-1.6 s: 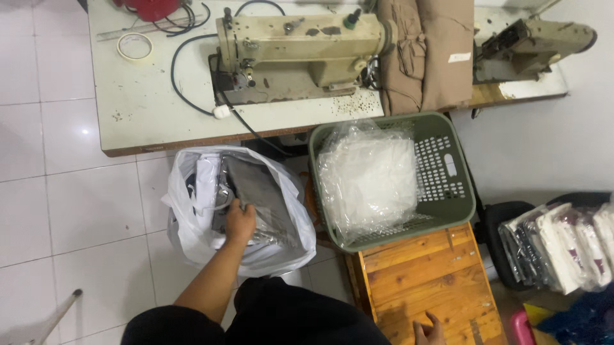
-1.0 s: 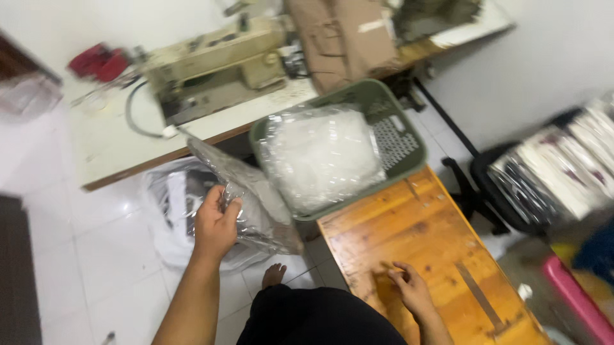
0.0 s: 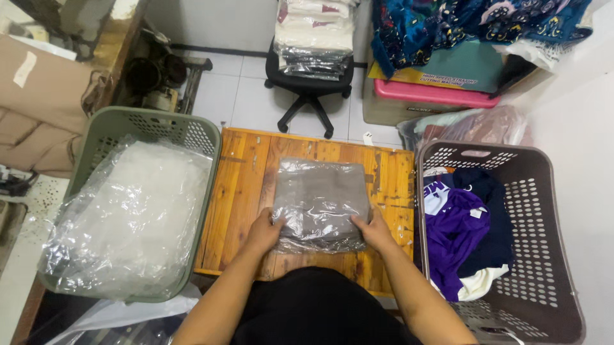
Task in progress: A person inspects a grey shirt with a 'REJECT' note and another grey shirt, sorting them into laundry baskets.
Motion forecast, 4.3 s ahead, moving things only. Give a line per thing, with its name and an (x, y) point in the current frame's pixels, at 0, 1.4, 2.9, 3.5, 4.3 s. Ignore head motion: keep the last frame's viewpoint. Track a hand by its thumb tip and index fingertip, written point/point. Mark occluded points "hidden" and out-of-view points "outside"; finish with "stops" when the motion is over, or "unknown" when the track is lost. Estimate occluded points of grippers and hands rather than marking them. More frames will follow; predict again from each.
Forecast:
left hand: (286, 219)/(277, 214) (290, 241)/(289, 229) (302, 254)/(302, 250) (301, 258)/(298, 254) (299, 261)/(296, 259)
right hand: (344, 219)/(363, 206) (316, 248)/(323, 244) (313, 253)/(311, 251) (305, 253)/(307, 253) (303, 247)/(305, 244)

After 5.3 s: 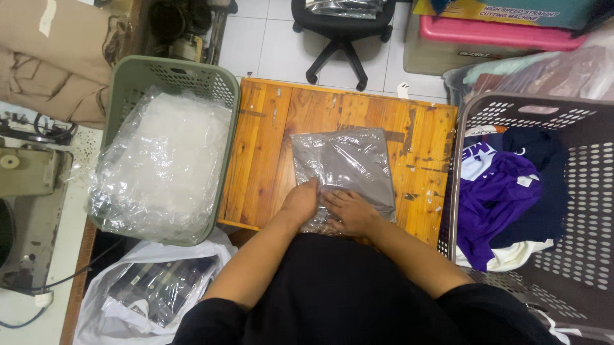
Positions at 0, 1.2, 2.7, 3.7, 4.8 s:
left hand: (316, 192)/(315, 192) (303, 178)/(297, 181) (306, 169)/(306, 167) (301, 165)/(303, 163) (311, 155)/(312, 156)
right hand: (328, 221)/(321, 201) (321, 226)/(320, 196) (306, 197)/(309, 177) (302, 193)/(308, 171) (310, 192)/(316, 175)

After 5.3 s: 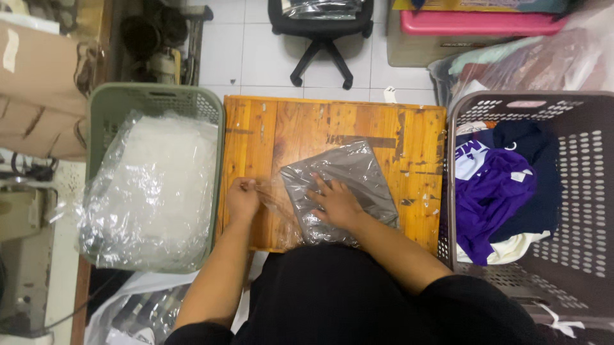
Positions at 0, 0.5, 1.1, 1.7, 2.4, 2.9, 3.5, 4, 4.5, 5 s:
folded grey garment: (341, 190) (334, 196) (341, 200) (343, 202) (337, 202) (323, 190) (323, 190) (323, 190) (324, 191) (320, 195)
clear plastic garment bag: (331, 194) (329, 199) (329, 207) (331, 208) (334, 203) (342, 187) (341, 191) (341, 190) (340, 187) (337, 182)
left hand: (252, 183)/(251, 183) (295, 210)/(300, 201) (267, 207)/(255, 199) (254, 189)/(246, 187) (300, 205)/(300, 203) (261, 198)/(264, 203) (289, 244)/(287, 241) (290, 207)/(282, 210) (286, 196)/(288, 201) (293, 195)/(296, 199)
right hand: (313, 212)/(307, 191) (335, 199)/(336, 181) (375, 193)/(388, 192) (385, 189)/(387, 192) (393, 188)/(392, 191) (405, 173)/(410, 176) (380, 204)/(384, 201) (398, 195)/(398, 195) (384, 195)/(390, 189) (382, 190)/(388, 186)

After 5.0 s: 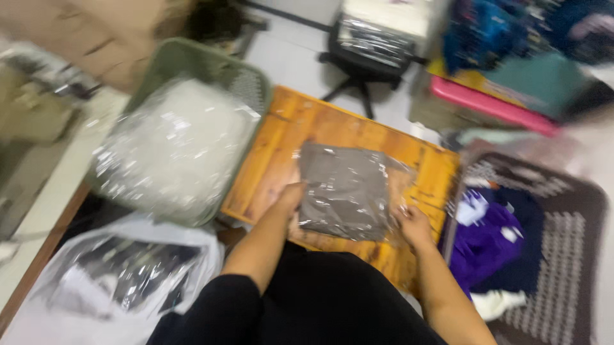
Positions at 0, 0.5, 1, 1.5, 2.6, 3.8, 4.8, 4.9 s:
folded grey garment: (342, 190) (303, 184) (283, 183) (227, 183) (292, 182) (248, 160) (284, 176) (287, 183)
clear plastic garment bag: (353, 192) (379, 195) (421, 151) (275, 88) (186, 141) hidden hidden hidden
white paper REJECT note: hidden hidden hidden hidden hidden (297, 175) (371, 186) (373, 167)
left hand: (318, 182)/(317, 188) (277, 176)/(268, 177) (250, 177)/(249, 178) (200, 124)/(217, 119) (124, 153)/(122, 153) (256, 156)/(250, 160) (259, 169)/(250, 170) (259, 175)/(249, 171)
right hand: (392, 211)/(398, 210) (433, 207)/(437, 208) (485, 121)/(500, 119) (231, 138)/(231, 137) (329, 191)/(345, 194) (288, 187)/(294, 175) (398, 192)/(400, 189) (407, 175)/(409, 170)

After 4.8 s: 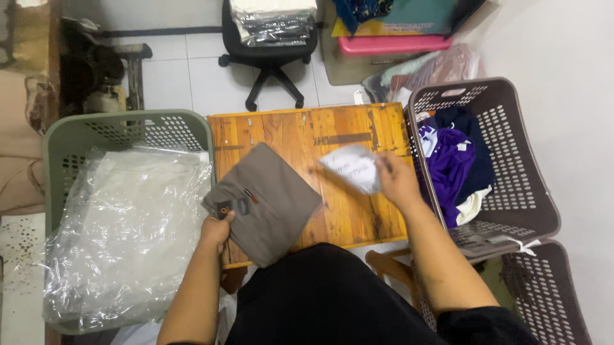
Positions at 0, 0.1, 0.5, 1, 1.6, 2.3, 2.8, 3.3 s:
folded grey garment: (264, 203) (271, 207) (279, 216) (279, 216) (279, 216) (279, 216) (272, 216) (268, 208)
white paper REJECT note: (351, 169) (347, 153) (312, 165) (307, 156) (311, 154) (312, 168) (314, 175) (334, 164)
left hand: (237, 211)/(227, 216) (241, 217)/(227, 218) (280, 159)/(252, 143) (284, 154)/(273, 149) (284, 176)/(278, 175) (275, 188)/(276, 187) (267, 204)/(260, 198) (268, 235)/(248, 207)
right hand: (377, 162)/(376, 158) (380, 145)/(379, 139) (336, 151)/(334, 143) (323, 163)/(345, 138) (347, 145)/(351, 141) (350, 162)/(351, 158) (354, 171)/(356, 167) (373, 169)/(376, 167)

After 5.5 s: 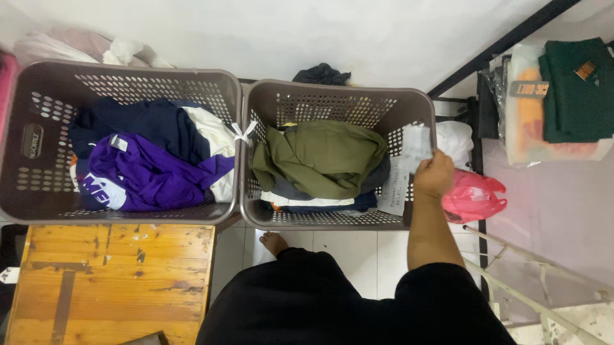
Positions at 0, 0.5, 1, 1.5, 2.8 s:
folded grey garment: (146, 340) (146, 340) outside outside outside
white paper REJECT note: (415, 149) (394, 171) hidden hidden hidden
right hand: (433, 162)/(435, 154) (403, 182)/(406, 179) (355, 199)/(359, 184) outside outside

